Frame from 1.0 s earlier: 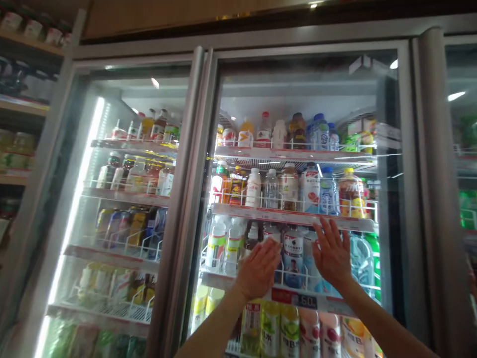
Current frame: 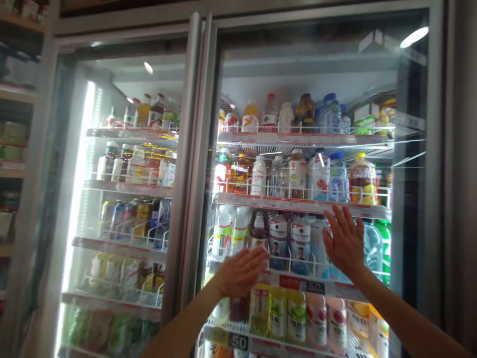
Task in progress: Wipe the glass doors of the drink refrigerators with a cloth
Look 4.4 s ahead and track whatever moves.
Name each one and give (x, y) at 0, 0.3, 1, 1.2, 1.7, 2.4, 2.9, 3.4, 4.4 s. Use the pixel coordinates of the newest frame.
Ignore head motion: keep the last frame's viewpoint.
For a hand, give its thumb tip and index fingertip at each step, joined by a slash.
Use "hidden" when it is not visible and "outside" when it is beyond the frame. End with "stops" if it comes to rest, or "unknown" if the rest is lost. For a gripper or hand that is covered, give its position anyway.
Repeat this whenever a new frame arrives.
small white cloth: (261, 253) (268, 232) (231, 168) (284, 195) (276, 179) (297, 195) (298, 188) (280, 164) (291, 199)
left hand: (255, 271)/(266, 256) (260, 247)/(269, 230) (251, 186)/(244, 165) (276, 208)/(286, 188) (273, 194)/(282, 175) (290, 210)/(303, 194) (294, 206)/(307, 190) (291, 189)/(296, 167) (302, 229)/(311, 208)
right hand: (323, 229)/(327, 210) (323, 230)/(327, 210) (325, 229)/(327, 210) (325, 229)/(327, 210) (324, 229)/(327, 211) (324, 228)/(326, 210) (324, 228)/(326, 209) (332, 228)/(337, 208) (391, 224)/(396, 203)

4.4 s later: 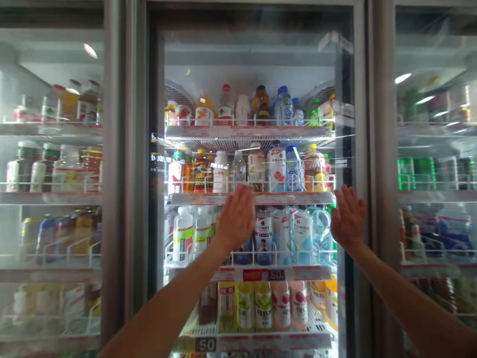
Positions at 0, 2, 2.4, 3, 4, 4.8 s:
small white cloth: (244, 195) (207, 194) (161, 209) (189, 233) (242, 261) (286, 294)
left hand: (256, 224)/(262, 203) (226, 213)/(214, 193) (183, 215)/(168, 196) (204, 255)/(196, 235) (250, 283)/(249, 262) (236, 331)/(236, 304)
right hand: (334, 210)/(336, 190) (284, 220)/(284, 197) (271, 220)/(272, 205) (271, 219)/(268, 204) (291, 241)/(294, 221) (274, 322)/(275, 297)

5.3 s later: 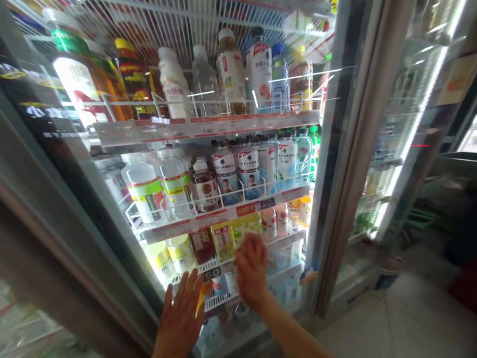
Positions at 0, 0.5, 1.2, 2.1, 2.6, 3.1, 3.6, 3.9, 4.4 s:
small white cloth: (252, 245) (234, 272) (246, 281) (194, 305) (171, 315) (189, 242) (213, 215) (224, 255) (257, 198)
left hand: (203, 300)/(202, 278) (190, 323)/(192, 297) (195, 326)/(192, 302) outside/(171, 326) outside/(138, 341) (147, 325)/(139, 291) (171, 295)/(165, 262) (186, 286)/(184, 254) (223, 255)/(222, 226)
right hand: (244, 265)/(237, 247) (224, 297)/(216, 278) (246, 303)/(238, 287) (213, 318)/(186, 321) (187, 332)/(163, 326) (200, 272)/(177, 260) (215, 254)/(199, 236) (242, 267)/(219, 263) (266, 225)/(251, 214)

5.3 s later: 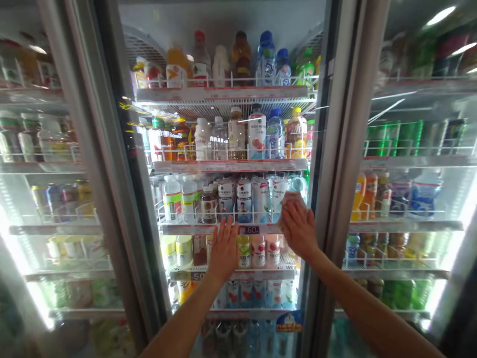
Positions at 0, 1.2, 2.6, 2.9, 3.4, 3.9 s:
small white cloth: (292, 203) (293, 198) (248, 189) (272, 179) (250, 183) (228, 193)
left hand: (235, 244)/(238, 224) (187, 226)/(177, 207) (199, 223)/(187, 203) (199, 224)/(188, 204) (192, 217)/(180, 196) (191, 214)/(180, 193)
right hand: (282, 230)/(280, 215) (268, 210)/(277, 193) (239, 214)/(237, 196) (250, 200)/(256, 183) (240, 204)/(237, 188) (229, 212)/(220, 199)

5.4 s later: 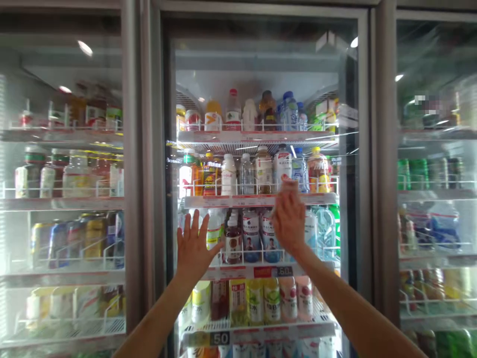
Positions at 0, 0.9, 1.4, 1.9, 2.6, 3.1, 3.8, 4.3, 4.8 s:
small white cloth: (288, 191) (271, 187) (307, 157) (318, 165) (276, 160) (201, 184) (242, 200) (248, 193) (195, 163)
left hand: (219, 239)/(207, 215) (225, 212)/(213, 190) (217, 206)/(203, 184) (216, 207)/(202, 183) (212, 218)/(200, 195) (182, 223)/(173, 201) (245, 217)/(247, 196) (251, 210)/(255, 193) (215, 179)/(210, 157)
right hand: (278, 216)/(277, 197) (274, 206)/(266, 194) (285, 177)/(289, 158) (298, 187)/(302, 169) (256, 190)/(258, 169) (204, 211)/(192, 200) (290, 197)/(292, 178) stops

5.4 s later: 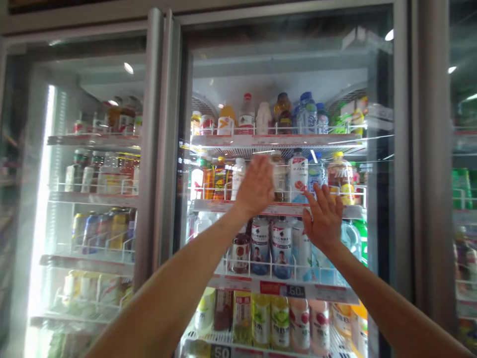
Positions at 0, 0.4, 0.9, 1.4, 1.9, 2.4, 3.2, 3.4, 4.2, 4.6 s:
small white cloth: (263, 165) (294, 166) (337, 186) (339, 249) (248, 224) (206, 236) (195, 238) (257, 252) (281, 221) (242, 188)
left hand: (265, 184)/(269, 162) (291, 187)/(299, 166) (330, 207)/(342, 188) (335, 274)/(349, 256) (259, 242)/(258, 221) (231, 251)/(223, 234) (214, 249)/(205, 232) (252, 272)/(259, 254) (273, 239)/(285, 220) (246, 205)/(249, 183)
right hand: (302, 209)/(304, 189) (334, 202)/(343, 181) (352, 205)/(361, 184) (369, 212)/(378, 188) (348, 220)/(354, 199) (321, 249)/(324, 231) stops

